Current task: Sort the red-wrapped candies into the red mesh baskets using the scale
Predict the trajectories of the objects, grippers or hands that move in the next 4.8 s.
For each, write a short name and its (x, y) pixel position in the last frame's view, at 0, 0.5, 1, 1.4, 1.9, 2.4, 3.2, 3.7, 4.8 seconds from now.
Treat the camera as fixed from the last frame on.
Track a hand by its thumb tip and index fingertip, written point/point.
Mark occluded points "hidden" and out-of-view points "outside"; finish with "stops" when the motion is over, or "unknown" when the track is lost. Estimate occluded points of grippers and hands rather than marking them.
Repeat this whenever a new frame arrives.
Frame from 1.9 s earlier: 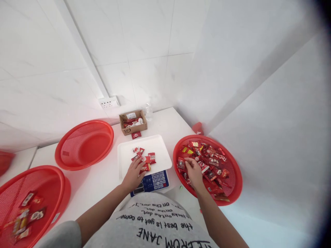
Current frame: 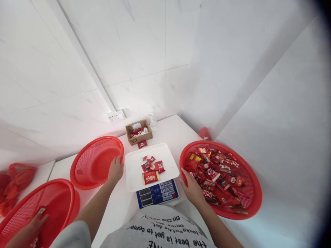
red packet with gold ends: (151, 178) (153, 174) (146, 167) (131, 165) (114, 163) stops
small red and white candy: (145, 158) (145, 158) (145, 158) (145, 158) (142, 157) (139, 155) (118, 153) stops
small red pillow packet: (160, 167) (160, 167) (160, 167) (160, 167) (160, 167) (160, 167) (161, 165) hidden (99, 178)
left hand: (123, 161)/(120, 156) (156, 178)/(155, 165) (146, 168)/(148, 168) (116, 157)/(110, 151) (153, 158)/(152, 155) (137, 157)/(139, 155) (166, 171)/(167, 165) (137, 157)/(137, 159) (153, 177)/(154, 172)
right hand: (182, 179)/(181, 169) (182, 179)/(181, 168) (182, 179)/(181, 168) (182, 179)/(181, 168) (182, 179)/(181, 169) (183, 180)/(182, 169) (182, 179)/(181, 168) (182, 180)/(181, 169) (194, 171)/(195, 165)

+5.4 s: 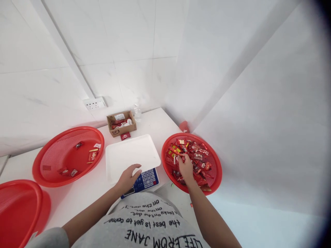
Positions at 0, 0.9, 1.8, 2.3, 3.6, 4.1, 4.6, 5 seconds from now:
red packet with yellow patch and white figure: hidden (146, 165) (128, 154) stops
red packet with white print: hidden (154, 181) (154, 173) (147, 172) (130, 168) (130, 167) (127, 166) (127, 166)
left hand: (140, 170)/(142, 167) (146, 166)/(148, 162) (133, 163)/(134, 166) (147, 175)/(147, 179) (133, 166)/(132, 167) (132, 167)/(132, 167) (130, 168)/(129, 159) (133, 171)/(134, 166)
right hand: (180, 156)/(179, 155) (153, 172)/(152, 173) (154, 173)/(154, 166) (147, 174)/(147, 168) (170, 167)/(169, 164) unknown

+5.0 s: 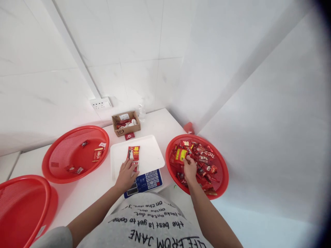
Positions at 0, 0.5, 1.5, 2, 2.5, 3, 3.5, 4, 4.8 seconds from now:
large red packet with yellow label: (180, 155) (146, 166) (151, 173) (146, 159) stops
red sachet with round logo: hidden hidden hidden hidden hidden hidden hidden (151, 169) (135, 159)
left hand: (137, 171)/(138, 166) (148, 166)/(148, 164) (153, 175)/(151, 173) (144, 167)/(137, 158) (144, 175)/(143, 171) (144, 178)/(144, 175) (144, 179)/(144, 175) (151, 170)/(153, 167) (137, 163)/(137, 154)
right hand: (185, 158)/(184, 157) (155, 174)/(151, 171) (155, 170)/(154, 171) (174, 164)/(173, 157) (172, 167)/(172, 160) (173, 162)/(173, 157) (182, 157)/(180, 156) (153, 166)/(154, 165) (153, 160)/(150, 159)

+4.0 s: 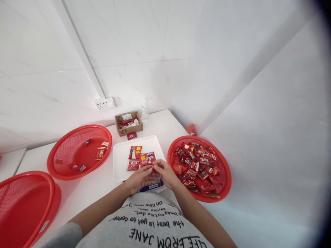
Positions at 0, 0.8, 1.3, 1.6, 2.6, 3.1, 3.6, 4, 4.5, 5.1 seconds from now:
large red packet with yellow label: (148, 158) (149, 159) (152, 156) (141, 157) (182, 167) stops
red sachet with round logo: (153, 169) (136, 158) (143, 160) (148, 161) stops
small red and orange candy: hidden hidden hidden (153, 159) (148, 153) stops
small red and gold candy: hidden hidden hidden hidden hidden hidden hidden (184, 147) (146, 161) (144, 151)
left hand: (153, 169)/(155, 167) (139, 162)/(139, 154) (152, 159)/(152, 155) (142, 155)/(143, 155) (153, 177)/(151, 176) (148, 177)/(147, 176) (149, 177)/(147, 176) (149, 177)/(148, 176) (147, 165)/(142, 159) (137, 166)/(136, 161)
right hand: (155, 165)/(155, 165) (154, 160)/(151, 159) (155, 159)/(153, 159) (154, 158)/(151, 154) (186, 167)/(185, 166) (175, 158)/(175, 150) (175, 160)/(172, 158) (181, 150)/(179, 150) (150, 162)/(146, 160) (152, 160)/(148, 155)

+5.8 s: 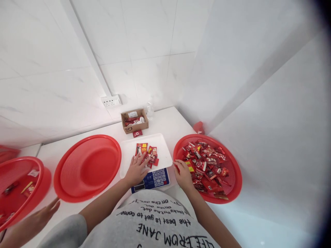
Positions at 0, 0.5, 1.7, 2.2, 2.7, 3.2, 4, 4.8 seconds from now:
red packet with yellow patch and white figure: (141, 149) (141, 149) (141, 149) (138, 151) (109, 147) stops
left hand: (147, 169)/(150, 158) (125, 157)/(120, 148) (117, 145)/(114, 138) (137, 154)/(140, 148) (137, 151)/(135, 144) (155, 162)/(156, 158) (121, 141)/(118, 136) (132, 145)/(133, 140)

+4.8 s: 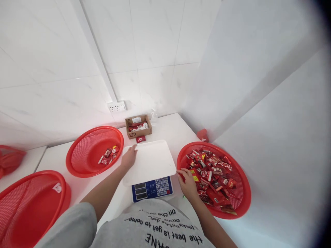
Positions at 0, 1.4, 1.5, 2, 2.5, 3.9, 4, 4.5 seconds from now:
small red packet with white lettering: hidden hidden hidden hidden (204, 163) (160, 163) stops
left hand: (136, 150)/(137, 146) (144, 169)/(144, 162) (145, 169)/(144, 162) (144, 171)/(144, 164) (152, 174)/(153, 167) (147, 170)/(149, 161) (145, 167)/(148, 160) (145, 158)/(143, 152)
right hand: (179, 175)/(176, 172) (189, 171)/(188, 163) (190, 171)/(188, 163) (193, 163)/(189, 162) (199, 159)/(200, 161) (169, 173)/(167, 166) (178, 173)/(175, 166) (190, 171)/(190, 162)

